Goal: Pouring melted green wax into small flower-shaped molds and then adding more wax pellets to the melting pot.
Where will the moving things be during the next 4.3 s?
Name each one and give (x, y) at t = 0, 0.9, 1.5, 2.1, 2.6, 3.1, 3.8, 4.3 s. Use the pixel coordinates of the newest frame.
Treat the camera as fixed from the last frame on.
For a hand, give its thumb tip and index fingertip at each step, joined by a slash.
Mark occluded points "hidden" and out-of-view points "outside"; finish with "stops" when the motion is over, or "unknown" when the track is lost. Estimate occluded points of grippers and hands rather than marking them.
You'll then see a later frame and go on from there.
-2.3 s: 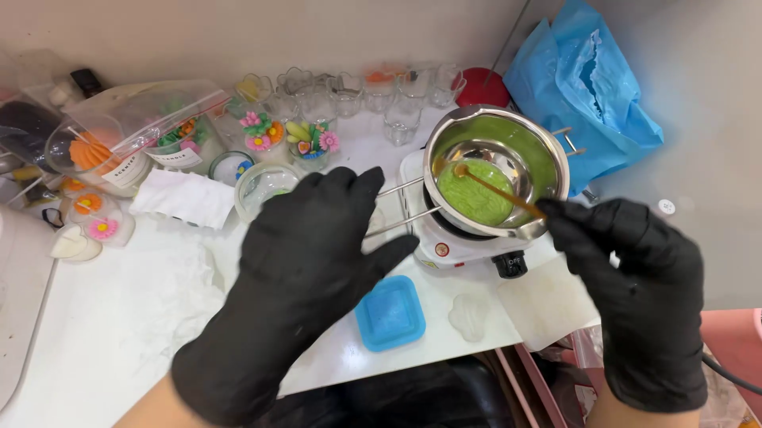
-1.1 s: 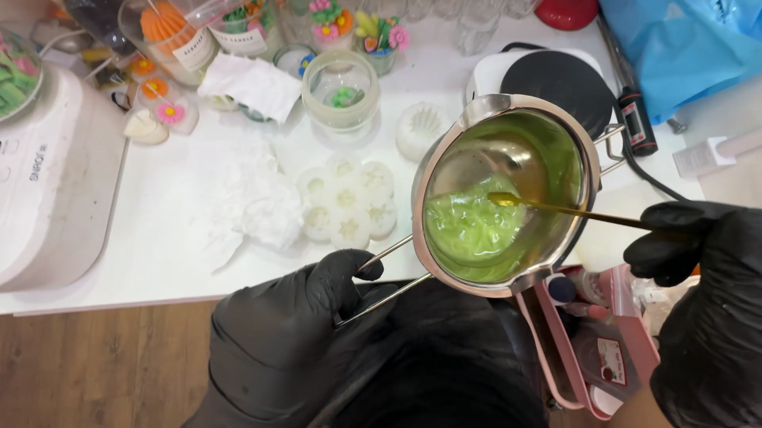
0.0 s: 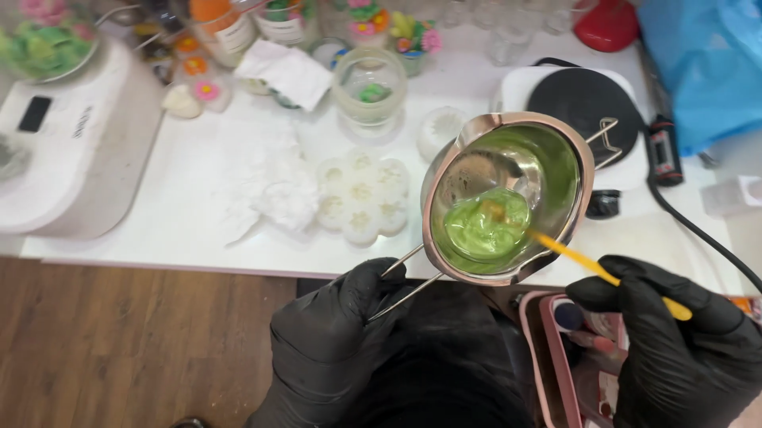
steel melting pot: (507, 199) (298, 104) (364, 144) (282, 202) (236, 233) (237, 231) (253, 165) (331, 107)
long gold spoon: (586, 262) (467, 146) (372, 203) (289, 253) (289, 253) (289, 253) (289, 253) (407, 139)
small white tissue: (283, 74) (283, 74) (283, 74) (283, 74) (312, 35) (297, 43) (259, 53) (259, 53)
left hand: (399, 295)/(391, 257) (241, 222)/(215, 199) (289, 251)/(265, 213) (242, 325)/(215, 294) (226, 339)/(191, 322) (221, 341)/(186, 323) (217, 284)/(182, 261) (272, 221)/(246, 196)
right hand: (611, 269)/(601, 255) (481, 178)/(476, 156) unknown

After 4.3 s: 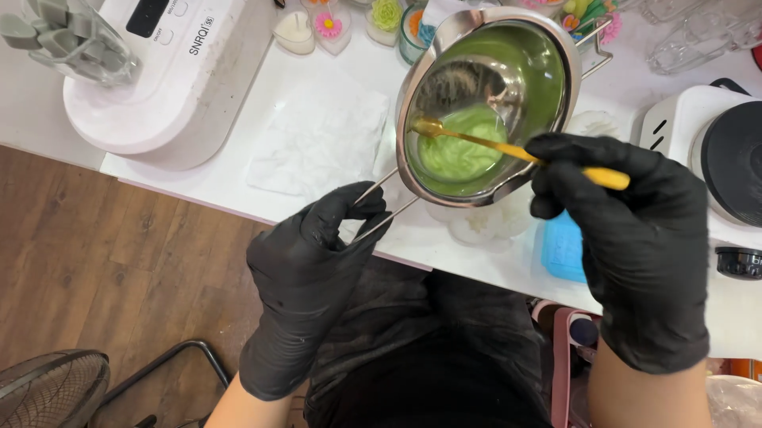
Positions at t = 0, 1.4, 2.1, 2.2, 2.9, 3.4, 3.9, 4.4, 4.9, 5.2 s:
steel melting pot: (488, 107) (438, 112) (422, 81) (437, 96) (449, 137) (451, 135) (449, 129) (457, 125) stops
long gold spoon: (519, 152) (616, 185) (540, 171) (554, 173) (553, 192) (548, 193) (550, 190) (556, 190) stops
left hand: (380, 217)/(364, 184) (348, 216)/(331, 180) (324, 209)/(296, 169) (331, 218)/(305, 179) (353, 226)/(341, 190) (351, 218)/(341, 190) (348, 216)/(337, 189) (349, 212)/(341, 183) stops
right hand: (556, 190)/(563, 152) (678, 227)/(659, 225) (644, 232)/(600, 208) (644, 249)/(607, 231) (598, 240)/(603, 234) (594, 247)/(608, 244) (598, 243)/(608, 234) (603, 243)/(616, 243) (601, 243)/(607, 236) (603, 242)/(609, 235)

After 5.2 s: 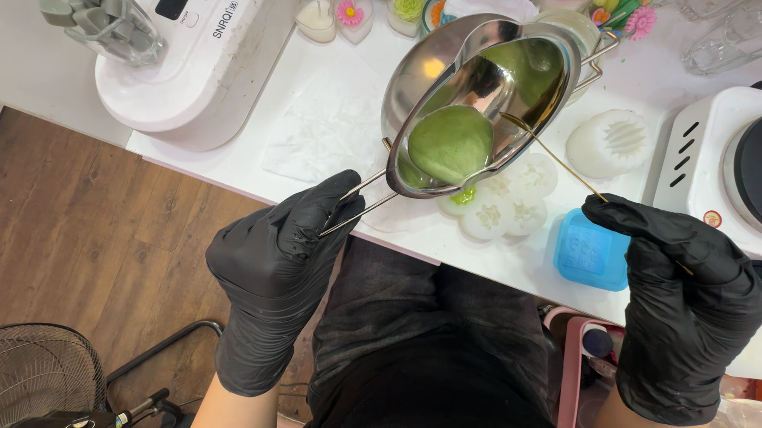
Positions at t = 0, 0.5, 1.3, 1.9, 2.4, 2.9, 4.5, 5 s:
steel melting pot: (479, 107) (469, 103) (453, 94) (466, 103) (439, 91) (432, 80) (719, 207) (750, 221)
long gold spoon: (583, 182) (586, 181) (594, 180) (549, 184) (582, 204) (562, 226) hidden hidden
left hand: (359, 202)/(348, 172) (357, 201)/(342, 166) (351, 202)/(333, 158) (357, 208)/(342, 165) (343, 207)/(326, 161) (336, 199)/(315, 156) (531, 272)/(545, 229) (555, 281)/(574, 238)
right hand: (636, 242)/(643, 235) (640, 241)/(647, 234) (645, 212)/(636, 201) (621, 197)/(596, 185) (667, 224)/(635, 214) (633, 255)/(612, 240) unknown

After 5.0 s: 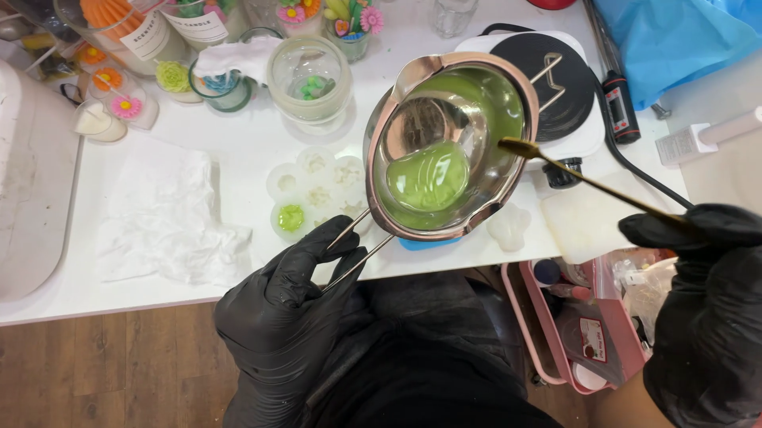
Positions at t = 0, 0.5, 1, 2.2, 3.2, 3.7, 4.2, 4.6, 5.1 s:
steel melting pot: (451, 147) (655, 127) (700, 161) (695, 151) (690, 161) (689, 161) (692, 164) stops
long gold spoon: hidden hidden (735, 246) (701, 244) (715, 241) stops
left hand: (356, 253)/(339, 215) (481, 223)/(483, 184) (531, 215)/(547, 186) (536, 199)/(554, 169) (537, 194)/(559, 164) (535, 192)/(561, 165) stops

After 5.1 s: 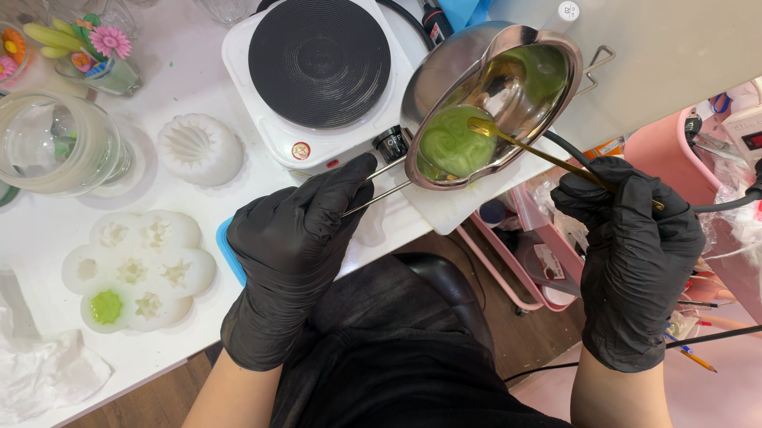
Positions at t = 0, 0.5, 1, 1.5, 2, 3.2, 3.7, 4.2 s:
steel melting pot: (493, 107) (494, 107) (494, 109) (495, 110) (495, 109) (487, 105) (481, 89) (485, 81)
long gold spoon: (561, 165) (563, 164) (562, 163) (560, 164) (560, 163) (560, 177) (563, 178) (560, 211)
left hand: (361, 187)/(362, 160) (361, 187)/(363, 160) (360, 188)/(364, 160) (362, 191)/(361, 163) (360, 192)/(360, 164) (361, 192)/(356, 162) (356, 183)/(351, 146) (358, 174)/(348, 139)

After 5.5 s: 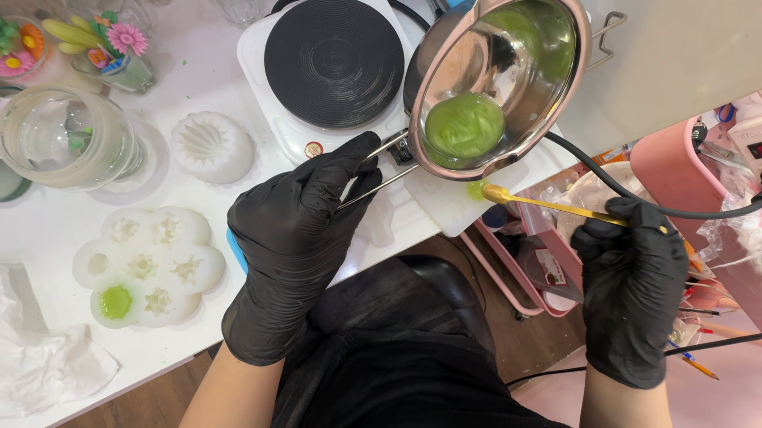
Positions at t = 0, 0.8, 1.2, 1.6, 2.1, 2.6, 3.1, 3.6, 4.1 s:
steel melting pot: (499, 86) (496, 85) (491, 85) (491, 85) (495, 85) (495, 88) (502, 93) (511, 96) (512, 95)
long gold spoon: (574, 210) (567, 172) (576, 205) (562, 216) (566, 215) (580, 213) (591, 177) (596, 179) (596, 188)
left hand: (371, 171)/(366, 136) (367, 177)/(362, 140) (367, 175)/(360, 138) (367, 177)/(359, 138) (368, 176)/(362, 138) (368, 175)/(363, 139) (376, 180)/(368, 148) (385, 183)/(381, 148) (390, 184)/(386, 149)
right hand: (647, 217)/(622, 217) (638, 186)/(605, 186) (656, 221)/(629, 222) (633, 228)/(608, 222) (636, 225)/(609, 224) (658, 226)/(631, 225) (676, 206)/(643, 207) (674, 217)/(641, 205) (666, 222)/(637, 209)

